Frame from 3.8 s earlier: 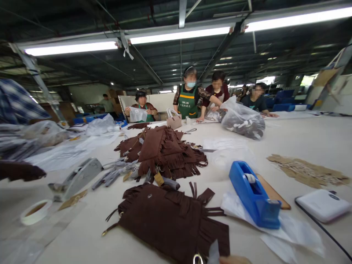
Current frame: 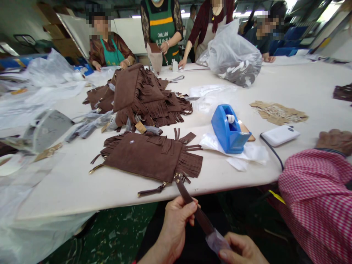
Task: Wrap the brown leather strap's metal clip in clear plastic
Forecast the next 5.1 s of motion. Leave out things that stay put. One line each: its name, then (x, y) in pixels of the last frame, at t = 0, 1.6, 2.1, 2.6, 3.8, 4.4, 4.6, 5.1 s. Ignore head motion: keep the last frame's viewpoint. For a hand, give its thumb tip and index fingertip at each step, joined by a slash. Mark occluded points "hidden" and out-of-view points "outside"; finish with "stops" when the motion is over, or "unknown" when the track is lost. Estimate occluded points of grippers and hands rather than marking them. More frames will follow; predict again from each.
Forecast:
brown leather strap with metal clip: (199, 214) (196, 214) (196, 229) (193, 228) (185, 221) (178, 218) (176, 215) (174, 219)
clear plastic sleeve: hidden (202, 224) hidden hidden (185, 215) (177, 213) (174, 209) (173, 210)
brown fringed suede pouch: (147, 156) (147, 156) (150, 165) (151, 167) (151, 169) (147, 167) stops
left hand: (197, 202)/(197, 201) (200, 202)/(200, 204) (183, 189)/(190, 192) (183, 191)/(192, 196) (174, 196)/(177, 201) (165, 193)/(171, 193) (172, 205)/(177, 199) (171, 205)/(181, 210)

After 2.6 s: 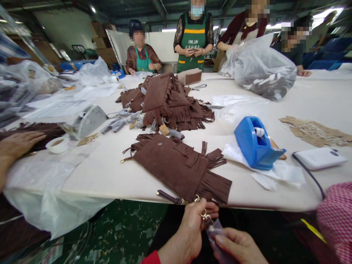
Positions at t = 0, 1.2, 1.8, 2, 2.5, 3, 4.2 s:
brown leather strap with metal clip: (215, 238) (207, 229) (199, 223) (197, 221) (195, 224) (196, 226) (187, 236)
clear plastic sleeve: hidden (206, 222) (199, 218) (195, 213) (194, 215) (193, 211) (182, 216)
left hand: (204, 198)/(213, 205) (196, 200)/(198, 207) (189, 196)/(192, 197) (196, 210)/(195, 205) (192, 209)/(200, 217) (201, 219)/(204, 217) (184, 219)/(195, 229)

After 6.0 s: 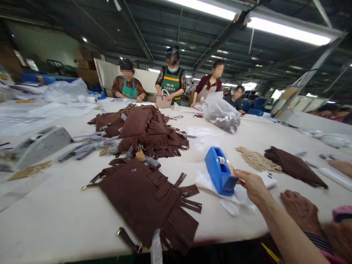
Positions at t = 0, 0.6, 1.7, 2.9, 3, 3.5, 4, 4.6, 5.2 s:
piece of clear tape: (232, 169) (235, 193) outside hidden hidden hidden hidden hidden hidden
right hand: (235, 172)/(235, 174) (235, 192)/(238, 195) outside outside outside outside outside outside outside

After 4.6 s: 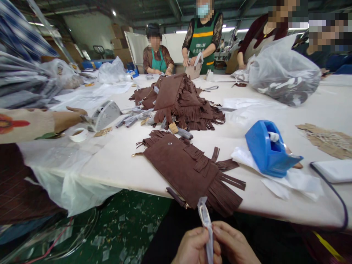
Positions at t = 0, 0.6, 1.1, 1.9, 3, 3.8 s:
left hand: (212, 227)/(216, 237) (212, 226)/(216, 237) (211, 227)/(216, 240) (210, 225)/(220, 243) (210, 225)/(219, 243) (192, 217)/(191, 222)
right hand: (215, 225)/(213, 236) (214, 226)/(215, 227) (216, 226)/(216, 235) (209, 236)/(208, 229) (204, 222)/(198, 227) (207, 221)/(207, 232)

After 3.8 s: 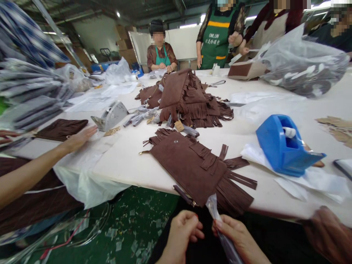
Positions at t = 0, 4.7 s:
brown leather strap with metal clip: (224, 238) (214, 232)
left hand: (201, 215)/(200, 219) (226, 202)/(222, 211)
right hand: (216, 220)/(216, 231) (235, 224)/(233, 202)

